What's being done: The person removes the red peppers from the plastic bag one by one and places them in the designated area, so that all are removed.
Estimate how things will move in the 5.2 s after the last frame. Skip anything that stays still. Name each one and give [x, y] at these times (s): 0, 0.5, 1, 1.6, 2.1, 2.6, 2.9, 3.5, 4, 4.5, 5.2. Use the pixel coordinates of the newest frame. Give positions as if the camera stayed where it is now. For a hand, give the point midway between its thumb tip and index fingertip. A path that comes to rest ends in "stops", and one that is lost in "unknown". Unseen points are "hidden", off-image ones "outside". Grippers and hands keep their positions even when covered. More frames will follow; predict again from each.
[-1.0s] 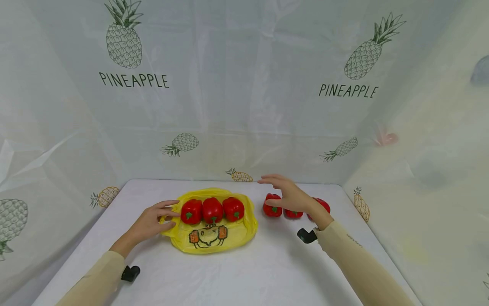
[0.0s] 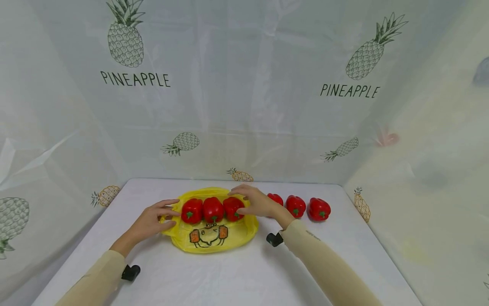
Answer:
red bell pepper: [234, 208] [234, 209] [235, 211] [235, 212] [236, 210] [244, 205] [252, 203] [272, 205] [280, 212] [284, 220] [284, 229]
right hand: [232, 207] [229, 210] [230, 213] [230, 214] [233, 210] [242, 206] [251, 206] [272, 207] [282, 214] [285, 222] [284, 232]

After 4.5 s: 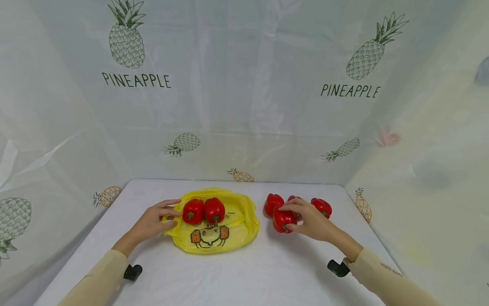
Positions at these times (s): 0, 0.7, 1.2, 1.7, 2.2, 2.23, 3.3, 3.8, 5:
red bell pepper: [284, 220] [285, 229] stops
right hand: [285, 222] [285, 232] [284, 236] [284, 237] [284, 237] [284, 237] [278, 226] [254, 213] [212, 210]

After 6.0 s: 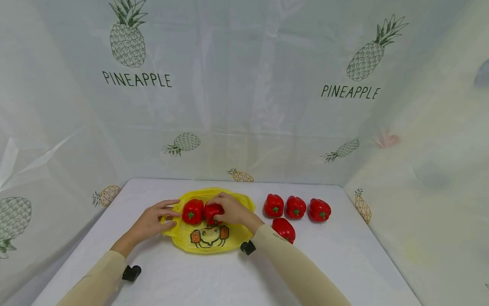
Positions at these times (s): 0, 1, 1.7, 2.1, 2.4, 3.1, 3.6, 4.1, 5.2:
red bell pepper: [215, 212] [224, 209] [258, 203] [276, 204] [285, 207] [304, 214] [309, 220] [310, 227] [307, 231]
right hand: [209, 214] [220, 211] [256, 205] [275, 206] [285, 209] [305, 215] [311, 223] [310, 230] [308, 236]

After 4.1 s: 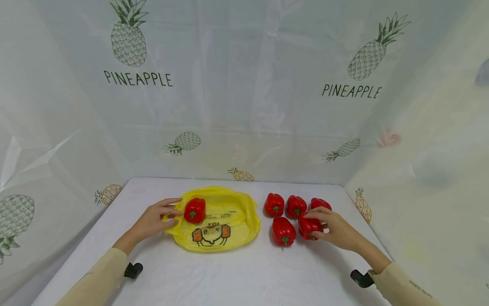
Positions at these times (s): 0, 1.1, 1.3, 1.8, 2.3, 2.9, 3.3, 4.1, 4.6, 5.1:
right hand: [310, 230] [308, 235] [308, 236] [309, 236] [308, 235] [301, 224] [280, 212] [225, 205] [205, 207] [195, 209]

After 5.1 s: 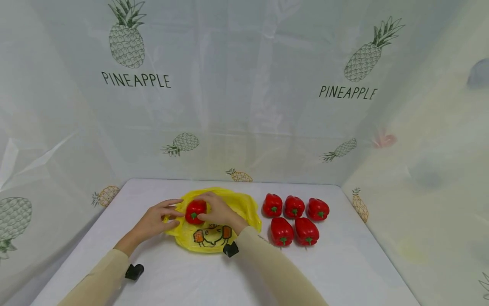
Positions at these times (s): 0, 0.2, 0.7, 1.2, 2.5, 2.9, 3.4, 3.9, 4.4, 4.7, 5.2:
red bell pepper: [196, 212] [196, 212] [196, 214] [197, 214] [213, 209] [227, 207] [255, 202] [280, 204] [305, 207] [316, 211] [329, 217]
right hand: [193, 210] [193, 210] [191, 212] [192, 213] [210, 208] [225, 206] [255, 202] [283, 203] [309, 208] [320, 211] [333, 216]

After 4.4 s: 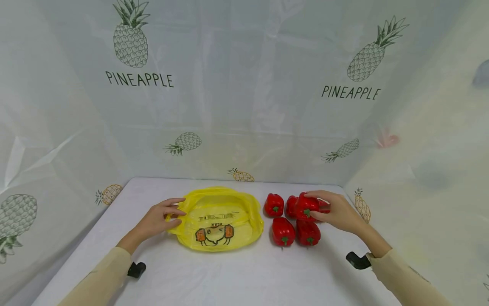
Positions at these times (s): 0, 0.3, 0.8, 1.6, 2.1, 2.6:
red bell pepper: [307, 207] [317, 211] [331, 217] [333, 230] [333, 235] [333, 236]
right hand: [311, 208] [322, 211] [335, 217] [337, 230] [335, 235] [336, 236]

